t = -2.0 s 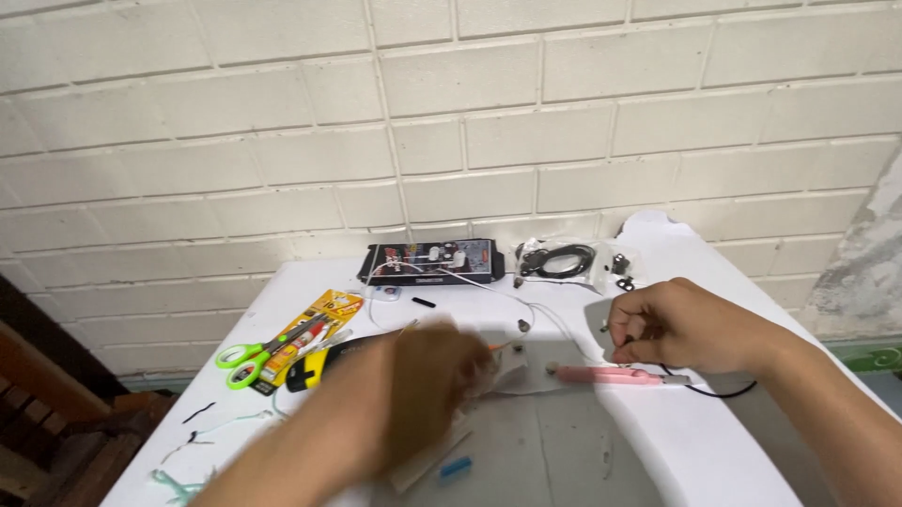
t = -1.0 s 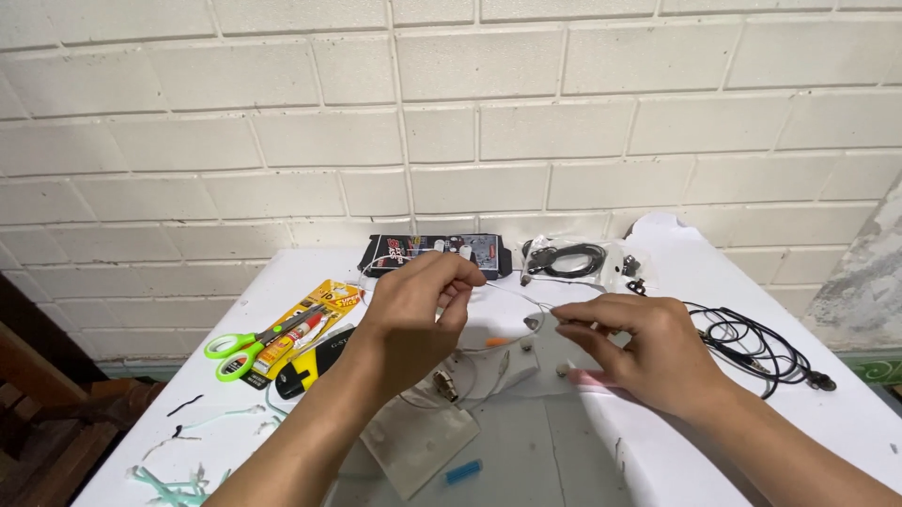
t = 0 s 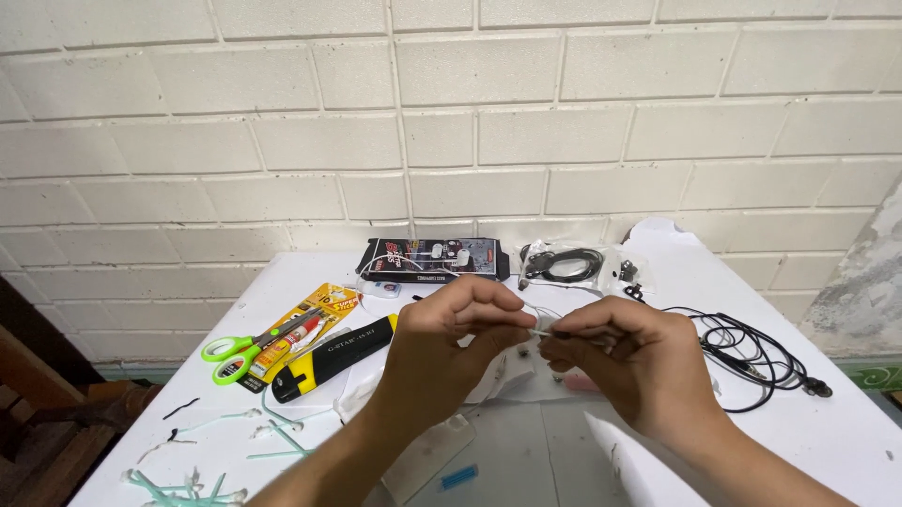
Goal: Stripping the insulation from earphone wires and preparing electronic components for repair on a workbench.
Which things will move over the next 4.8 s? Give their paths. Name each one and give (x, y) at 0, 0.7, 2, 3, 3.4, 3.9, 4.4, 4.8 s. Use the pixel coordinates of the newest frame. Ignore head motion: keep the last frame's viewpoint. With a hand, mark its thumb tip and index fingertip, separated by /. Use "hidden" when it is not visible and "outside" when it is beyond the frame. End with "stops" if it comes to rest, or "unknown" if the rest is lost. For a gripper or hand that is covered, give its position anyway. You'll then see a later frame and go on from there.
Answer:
small gray earbud piece: (558, 335) (563, 323) (564, 309) (551, 318) (550, 323) (544, 328) (552, 319) (546, 325)
mint green cotton swab: (536, 332) (540, 321) (499, 311) (543, 306) (528, 325) (525, 321) (521, 318) (535, 326)
left hand: (528, 333)/(520, 312) (523, 322)/(528, 309) (505, 312)/(506, 311) (513, 329)/(540, 313) (518, 324)/(528, 313) (529, 325)/(527, 318) (525, 319)/(515, 319) (531, 328)/(523, 327)
right hand: (554, 348)/(555, 335) (552, 335)/(564, 328) (558, 328)/(559, 300) (555, 338)/(552, 311) (554, 343)/(551, 321) (554, 344)/(538, 330) (558, 331)/(542, 321) (548, 345)/(535, 324)

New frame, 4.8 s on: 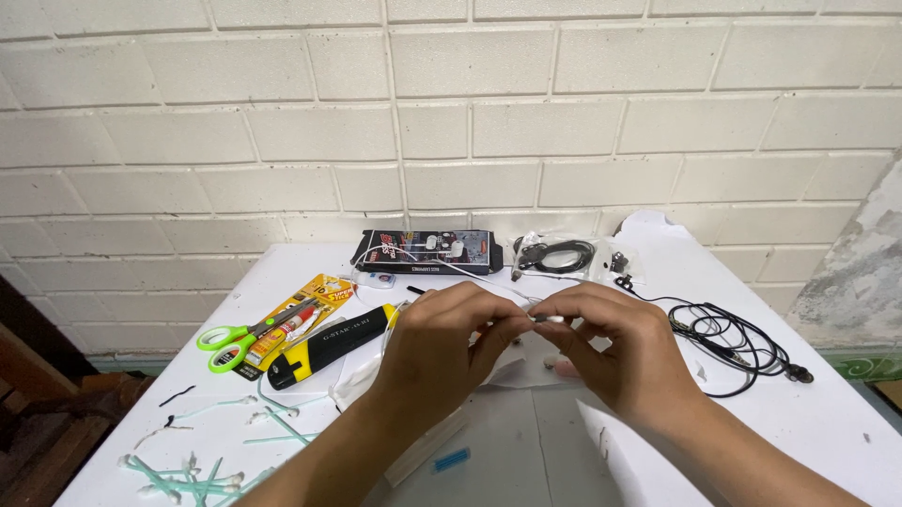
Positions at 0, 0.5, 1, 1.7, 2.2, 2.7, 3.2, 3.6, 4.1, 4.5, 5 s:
small gray earbud piece: (540, 318) (555, 303) (549, 308) (547, 310) (540, 323) (539, 323) (538, 311) (541, 311) (555, 317) (542, 325) (539, 319)
left hand: (525, 320)/(517, 320) (511, 303)/(498, 307) (513, 309)/(504, 310) (516, 313)/(506, 317) (516, 319)/(519, 315) (519, 323)/(519, 315) (516, 314)/(512, 317) (519, 315)/(517, 321) (535, 332)/(537, 316) (526, 328)/(530, 322) (521, 322)/(521, 324)
right hand: (541, 338)/(528, 317) (551, 324)/(546, 315) (551, 329)/(540, 304) (550, 337)/(539, 312) (542, 342)/(528, 323) (537, 345)/(530, 316) (549, 338)/(540, 311) (553, 327)/(547, 320) (568, 310)/(574, 350) (555, 318)/(578, 353) (541, 346)/(543, 308)

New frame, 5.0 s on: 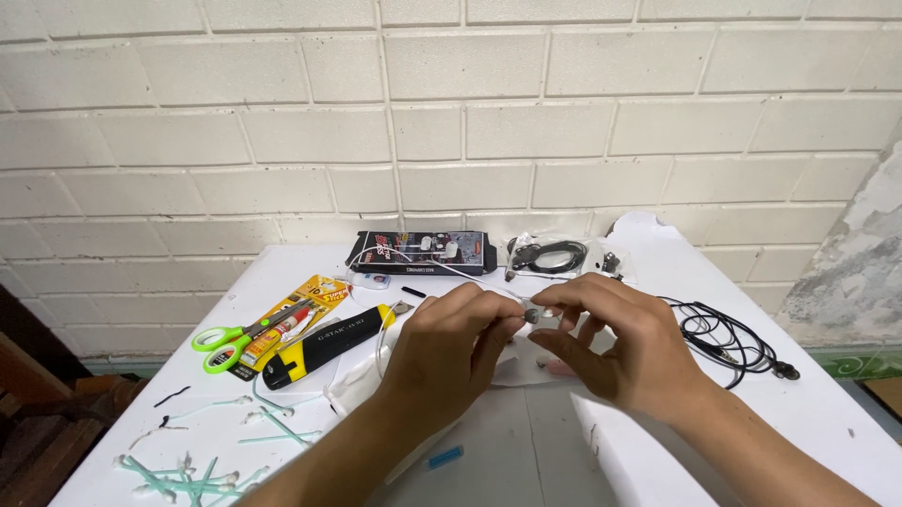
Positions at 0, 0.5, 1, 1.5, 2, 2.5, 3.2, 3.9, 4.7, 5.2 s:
left hand: (515, 319)/(515, 321) (517, 319)/(516, 316) (532, 324)/(529, 325) (534, 322)/(542, 335) (532, 318)/(534, 327) (522, 313)/(528, 306) (508, 317)/(527, 319) (525, 318)/(529, 318) (480, 305)/(499, 302) (531, 329)/(527, 316)
right hand: (535, 343)/(537, 305) (548, 323)/(546, 313) (564, 305)/(561, 323) (570, 297)/(557, 310) (556, 320)/(543, 308) (553, 324)/(555, 303) (553, 316)/(558, 331) (539, 335)/(536, 306) (543, 326)/(535, 301) (537, 342)/(519, 319)

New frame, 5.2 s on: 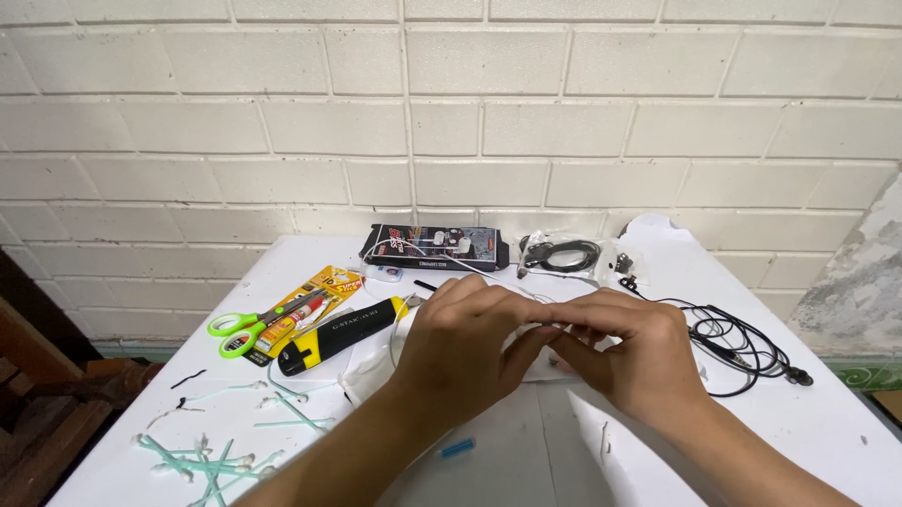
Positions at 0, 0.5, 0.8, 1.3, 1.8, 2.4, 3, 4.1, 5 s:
small gray earbud piece: hidden hidden hidden hidden (619, 263) (618, 271) hidden hidden (602, 302)
mint green cotton swab: hidden hidden hidden hidden hidden hidden (247, 424) (318, 428) (286, 444)
pile of mint green cotton swabs: (203, 463) (203, 463) (203, 463) (203, 463) (203, 463) (209, 474) (241, 435) stops
left hand: (549, 326)/(546, 313) (530, 322)/(514, 329) (520, 307)/(515, 319) (541, 338)/(547, 333) (200, 417)/(221, 419) (251, 485)/(198, 475) (202, 438)/(216, 448) (287, 467)/(289, 439) (257, 460)/(266, 460)
right hand: (552, 340)/(536, 315) (541, 334)/(534, 318) (548, 329)/(532, 316) (567, 336)/(550, 332) (627, 269)/(622, 290) (624, 283)/(621, 303) (614, 293)/(612, 307) (605, 310)/(601, 301) (601, 315)/(597, 308)

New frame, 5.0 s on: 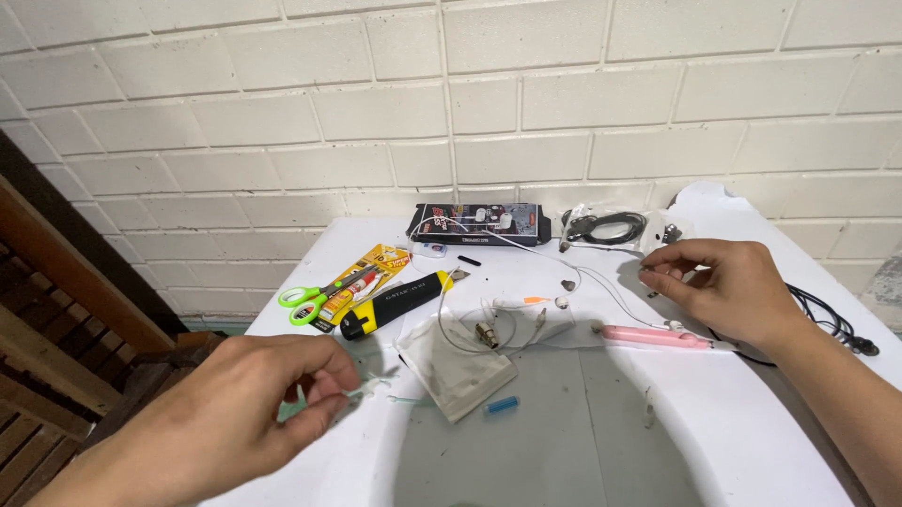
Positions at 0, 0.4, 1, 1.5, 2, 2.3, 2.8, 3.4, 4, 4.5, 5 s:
small gray earbud piece: (648, 268) hidden hidden hidden (601, 284) (597, 288) (591, 286) (593, 279) (591, 283) (599, 278) (604, 273)
mint green cotton swab: (355, 390) (342, 396) hidden hidden hidden (570, 271) (569, 279) (571, 283) (580, 278) (574, 283) (577, 275)
left hand: (333, 402)/(340, 402) (318, 419)/(386, 391) (529, 248)/(542, 259) (540, 231)/(541, 246) (553, 269)/(595, 259) (565, 272)/(570, 260) (556, 279)/(576, 264) (580, 290)/(583, 264) (578, 287)/(575, 264) (557, 290)/(574, 262) (551, 275)/(566, 260)
right hand: (647, 280)/(643, 274) (647, 282)/(642, 274) (649, 285)/(644, 277) (630, 285)/(621, 264) (600, 297)/(604, 280) (594, 305)/(593, 284) (592, 297)/(592, 268) (599, 290)/(600, 256) (592, 297)/(591, 255) (604, 294)/(592, 253) (609, 293)/(597, 246)

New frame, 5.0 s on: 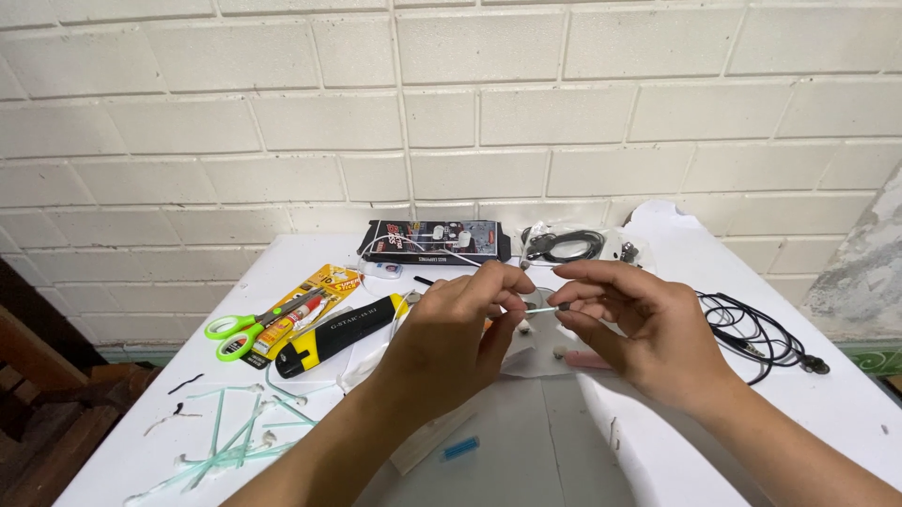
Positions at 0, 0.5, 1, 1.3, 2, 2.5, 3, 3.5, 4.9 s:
mint green cotton swab: (536, 311) (534, 312) (541, 304) (540, 304) (539, 302) (536, 304) (533, 306) (538, 310) (492, 297)
left hand: (508, 310)/(523, 294) (512, 309)/(526, 295) (519, 304)/(520, 305) (503, 287)/(503, 298) (514, 298)/(522, 298) (508, 294)/(517, 298) (515, 296)/(511, 304) (515, 300)/(501, 314) (518, 295)/(502, 296)
right hand: (570, 328)/(556, 276) (571, 326)/(558, 275) (575, 318)/(568, 266) (574, 314)/(570, 256) (571, 321)/(564, 250) (565, 324)/(564, 253) (564, 321)/(570, 254) (564, 321)/(562, 262) (571, 313)/(574, 247)

